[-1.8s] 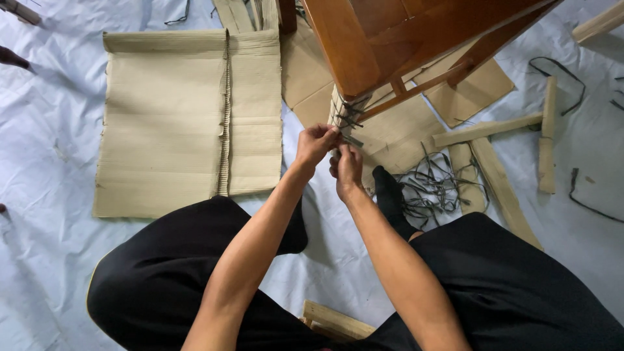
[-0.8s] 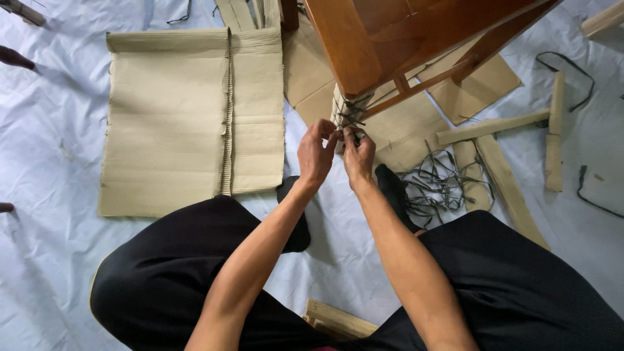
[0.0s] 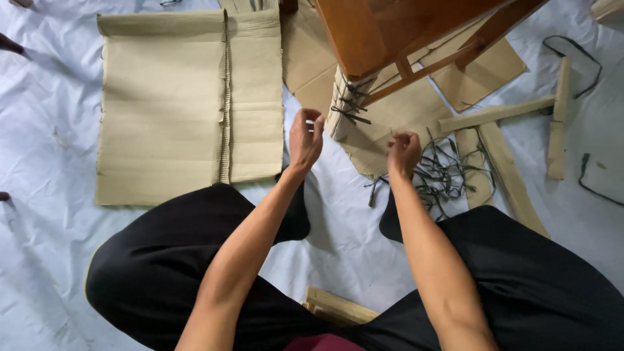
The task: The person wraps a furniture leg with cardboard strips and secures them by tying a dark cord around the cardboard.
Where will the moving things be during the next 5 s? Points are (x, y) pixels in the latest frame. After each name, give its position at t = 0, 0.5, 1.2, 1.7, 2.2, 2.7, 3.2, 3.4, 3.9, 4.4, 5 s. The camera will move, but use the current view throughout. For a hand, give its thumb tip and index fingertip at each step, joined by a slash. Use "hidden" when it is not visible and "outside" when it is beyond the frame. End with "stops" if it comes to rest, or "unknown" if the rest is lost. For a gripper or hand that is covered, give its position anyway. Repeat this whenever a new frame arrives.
dark cord: hidden (382, 178) (343, 154) (388, 122) (353, 113) (334, 110) (328, 111) (327, 113) (327, 121) (330, 121) (334, 122)
left hand: (323, 117)/(318, 117) (324, 147)/(320, 142) (323, 155)/(327, 152) (262, 80)/(265, 77) (321, 103)/(336, 80) (314, 123)/(314, 125) (316, 136)/(315, 139) (318, 141)/(318, 144) (320, 128)/(320, 129) (328, 126)/(323, 130) (313, 116)/(313, 120)
right hand: (400, 135)/(398, 132) (361, 185)/(369, 181) (336, 156)/(330, 154) (388, 113)/(380, 121) (356, 107)/(356, 104) (355, 134)/(355, 136) (330, 133)/(333, 130) (333, 132)/(332, 124) (331, 135)/(328, 126) (331, 134)/(333, 127) (350, 135)/(354, 141)

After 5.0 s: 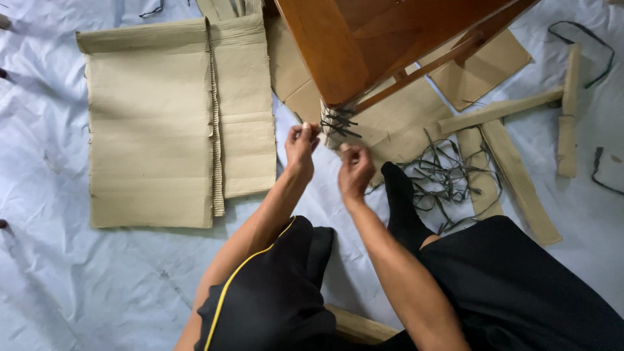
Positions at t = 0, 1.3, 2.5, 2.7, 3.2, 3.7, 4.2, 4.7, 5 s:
dark cord: (330, 130) (330, 139) (330, 138) (329, 136) (330, 135) (331, 136) (330, 129) (332, 123) (330, 111)
left hand: (307, 124)/(308, 128) (328, 134)/(328, 140) (328, 140)/(328, 141) (328, 140)/(327, 141) (328, 139)/(327, 142) (329, 138)/(328, 144) (329, 138)/(327, 136) (319, 128)/(321, 133) (304, 147)/(305, 149)
right hand: (347, 144)/(351, 150) (330, 148)/(326, 155) (334, 138)/(339, 139) (334, 139)/(338, 138) (334, 139)/(340, 142) (332, 145)/(335, 137) (333, 136)/(333, 137) (350, 135)/(347, 143) (396, 152)/(397, 151)

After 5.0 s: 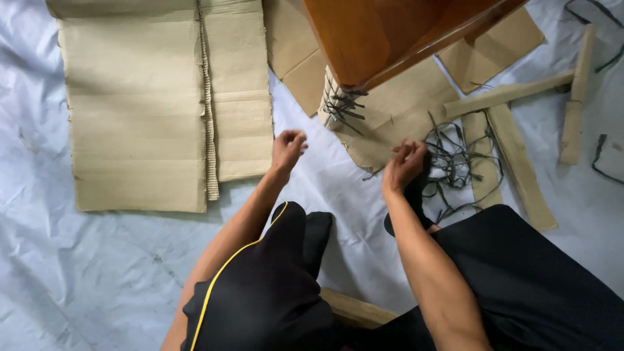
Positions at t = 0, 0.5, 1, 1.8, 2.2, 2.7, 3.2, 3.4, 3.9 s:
dark cord: hidden hidden hidden (428, 127) (375, 107) hidden hidden hidden (334, 106)
left hand: (304, 134)/(305, 135) (300, 159)/(300, 159) (295, 162)/(295, 163) (289, 165)/(289, 165) (307, 92)/(309, 83) (316, 107)/(330, 90) (320, 106)/(333, 92) (325, 108)/(337, 100) (326, 108)/(330, 106)
right hand: (403, 142)/(404, 140) (388, 169)/(397, 155) (408, 151)/(422, 149) (413, 134)/(422, 131) (382, 79)/(389, 73) (349, 120)/(358, 101) (337, 110)/(346, 91) (337, 106)/(345, 89) (345, 110)/(347, 99)

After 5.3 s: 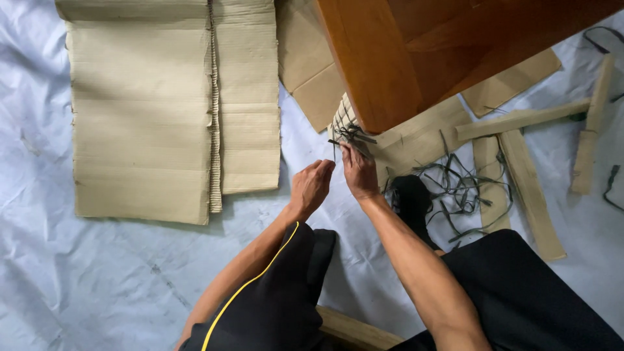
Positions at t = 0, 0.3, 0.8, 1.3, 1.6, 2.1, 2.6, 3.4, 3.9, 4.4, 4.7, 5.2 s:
dark cord: (336, 144) (338, 148) (341, 145) (340, 147) (340, 143) (337, 145) (339, 147) (356, 146) (340, 128) (324, 110) (325, 131) (330, 131)
left hand: (331, 167)/(332, 168) (338, 169)/(338, 169) (336, 148)/(336, 143) (336, 147)/(334, 146) (334, 148)/(334, 146) (333, 155)/(329, 154) (333, 160)/(332, 157) (324, 138)/(321, 138) (330, 113)/(335, 112) (309, 113)/(309, 112) (311, 144)/(309, 145) (319, 149)/(317, 146)
right hand: (343, 149)/(341, 144) (342, 153)/(337, 144) (341, 154)/(341, 150) (343, 152)/(344, 150) (342, 152)/(344, 148) (341, 147)/(341, 143) (341, 146)/(341, 149) (360, 152)/(362, 150) (365, 122)/(371, 111) (362, 143)/(368, 134) (347, 153)/(341, 144) (337, 152)/(336, 146)

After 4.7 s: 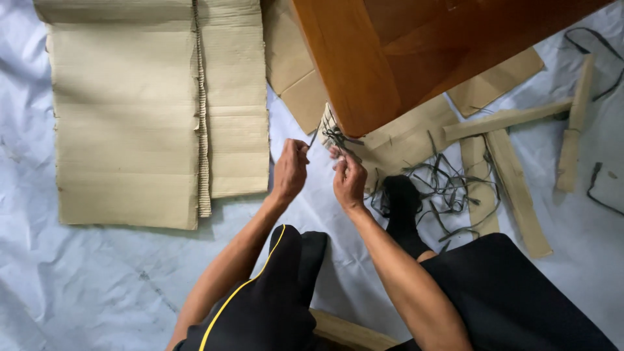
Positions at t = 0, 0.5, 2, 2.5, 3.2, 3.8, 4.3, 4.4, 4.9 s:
dark cord: (318, 135) (322, 135) (333, 140) (334, 144) (342, 134) (339, 134) (335, 140) stops
left hand: (304, 148)/(302, 149) (312, 153)/(311, 150) (327, 147)/(326, 139) (330, 143)/(332, 145) (313, 122)/(312, 125) (327, 133)/(323, 130) (328, 135)/(329, 139) stops
right hand: (341, 156)/(335, 148) (331, 156)/(330, 150) (332, 153)/(331, 150) (333, 151)/(334, 148) (357, 148)/(362, 147) (341, 141)/(340, 140) (329, 149)/(326, 152) (331, 147)/(327, 151) (336, 142)/(327, 145)

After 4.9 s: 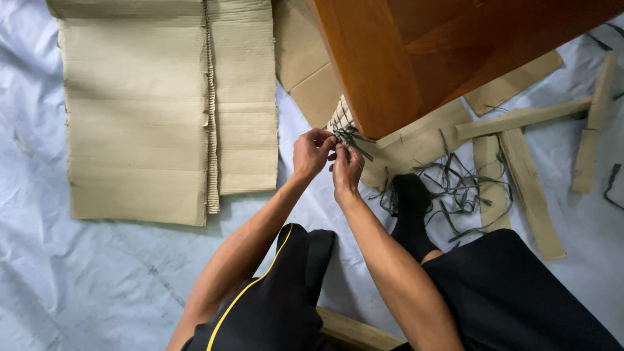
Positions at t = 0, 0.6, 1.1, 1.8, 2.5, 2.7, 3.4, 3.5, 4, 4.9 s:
dark cord: (340, 140) (341, 139) (344, 122) (344, 122) hidden hidden hidden hidden hidden hidden
dark cord: hidden hidden hidden (378, 163) hidden hidden (315, 121) (312, 124) (318, 140) (334, 152)
left hand: (332, 138)/(330, 138) (334, 143)/(332, 141) (321, 153)/(314, 143) (308, 157)/(306, 152) (331, 119)/(336, 120) (334, 116)/(336, 115) (298, 119)/(299, 121) (294, 127)/(296, 127) (301, 158)/(304, 157) (326, 156)/(332, 148)
right hand: (339, 142)/(330, 145) (344, 141)/(337, 147) (362, 168)/(364, 168) (376, 166)/(378, 162) (362, 126)/(366, 116) (362, 129)/(368, 117) (360, 151)/(368, 133) (359, 154)/(367, 137) (333, 171)/(329, 161) (336, 165)/(333, 159)

